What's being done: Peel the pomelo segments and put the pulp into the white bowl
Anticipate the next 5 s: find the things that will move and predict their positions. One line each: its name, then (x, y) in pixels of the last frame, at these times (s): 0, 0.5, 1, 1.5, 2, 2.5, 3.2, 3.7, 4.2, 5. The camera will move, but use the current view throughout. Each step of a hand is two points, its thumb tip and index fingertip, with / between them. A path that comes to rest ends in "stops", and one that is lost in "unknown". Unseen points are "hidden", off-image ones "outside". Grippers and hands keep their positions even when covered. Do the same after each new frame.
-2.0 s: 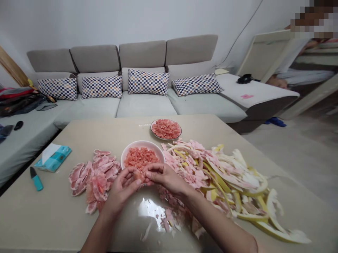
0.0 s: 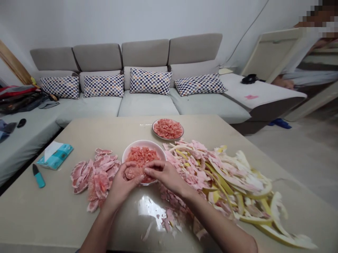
pink pomelo segment: (134, 173) (136, 173) (137, 176) (140, 176) (137, 175) (133, 175) (138, 175) (135, 177) (139, 177) (136, 168)
left hand: (142, 175)/(136, 165) (143, 175)/(140, 170) (145, 180)/(143, 175) (146, 180)/(145, 174) (144, 178)/(143, 173) (144, 179)/(141, 173) (146, 180)/(144, 175) (146, 181)/(144, 176) (144, 180)/(145, 177) (139, 169)/(138, 166)
right hand: (144, 170)/(144, 170) (146, 166)/(145, 171) (145, 172)/(145, 176) (147, 171)/(147, 175) (146, 166)/(149, 172) (152, 162)/(149, 163) (147, 167)/(149, 175) (154, 162)/(151, 158) (150, 164)/(150, 170) (143, 170)/(142, 170)

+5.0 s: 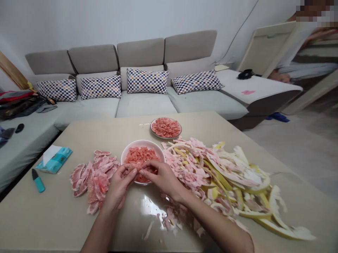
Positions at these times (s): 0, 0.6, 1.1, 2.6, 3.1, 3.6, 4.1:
right hand: (141, 170)/(139, 170) (146, 173)/(145, 176) (143, 170)/(140, 170) (146, 173)/(145, 174) (146, 168)/(141, 166) (145, 171)/(142, 171) (145, 170)/(142, 169)

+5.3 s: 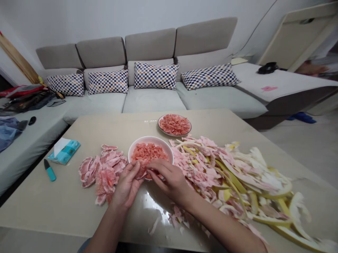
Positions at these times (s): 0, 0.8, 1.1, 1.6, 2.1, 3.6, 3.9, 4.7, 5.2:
left hand: (140, 163)/(141, 162) (144, 167)/(143, 166) (143, 166)/(144, 165) (145, 167)/(148, 167) (143, 165)/(144, 165) (152, 173)/(149, 166) (153, 176)/(149, 168) (151, 174)/(148, 169) (147, 171)/(143, 162)
right hand: (152, 171)/(147, 170) (154, 171)/(149, 173) (153, 171)/(150, 174) (152, 172)/(148, 175) (155, 169)/(153, 175) (153, 170)/(151, 162) (155, 165)/(153, 168) (160, 156)/(161, 163) (161, 158)/(160, 158)

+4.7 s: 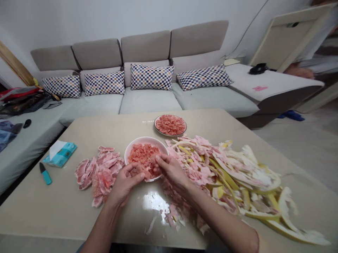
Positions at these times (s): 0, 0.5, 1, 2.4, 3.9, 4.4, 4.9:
left hand: (146, 174)/(143, 169) (142, 172)/(138, 163) (146, 175)/(144, 166) (143, 171)/(143, 166) (144, 169)/(144, 169) (142, 170)/(144, 172) (141, 171)/(143, 172)
right hand: (155, 156)/(156, 164) (156, 158)/(155, 159) (149, 164)/(149, 172) (148, 167)/(145, 170) (147, 162)/(148, 173) (144, 165)/(145, 173) (148, 159)/(149, 166)

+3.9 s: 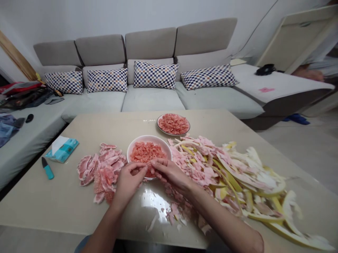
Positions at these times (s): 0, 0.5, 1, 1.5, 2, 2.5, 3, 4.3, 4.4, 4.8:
pink pomelo segment: (144, 169) (143, 170) (139, 173) (139, 173) (146, 183) (143, 170) (139, 171) (142, 176) (144, 176) (143, 181)
left hand: (147, 167)/(148, 167) (145, 168)/(148, 170) (144, 169)/(147, 169) (148, 167)/(147, 167) (160, 180)/(154, 186) (148, 168)/(148, 164) (142, 167)/(145, 166) (152, 172)/(154, 173) (153, 172)/(154, 173) (143, 162)/(153, 166)
right hand: (151, 160)/(152, 171) (149, 163)/(149, 171) (152, 157)/(152, 164) (154, 157)/(157, 165) (155, 157)/(157, 165) (151, 160)/(151, 168) (151, 160)/(156, 171) (159, 166)/(155, 161) (155, 173)/(152, 168) (166, 181)/(164, 185)

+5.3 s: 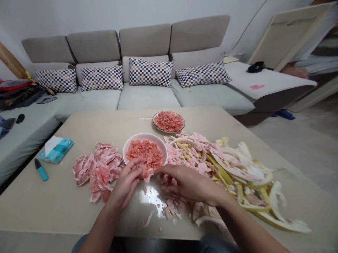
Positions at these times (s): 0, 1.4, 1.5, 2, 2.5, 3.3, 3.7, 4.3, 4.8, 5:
pink pomelo segment: (143, 171) (142, 163) (141, 162) (142, 163) stops
left hand: (143, 168)/(144, 160) (138, 162)/(136, 157) (137, 162)/(135, 157) (140, 164)/(137, 156) (143, 166)/(140, 157) (144, 166)/(142, 161) stops
right hand: (164, 185)/(163, 187) (165, 188)/(166, 191) (157, 191)/(162, 193) (159, 187)/(165, 189) (145, 167)/(145, 160) (146, 163)/(145, 160) (148, 160)/(148, 163) (148, 162)/(147, 164) (148, 158)/(147, 163) (147, 159)/(147, 158)

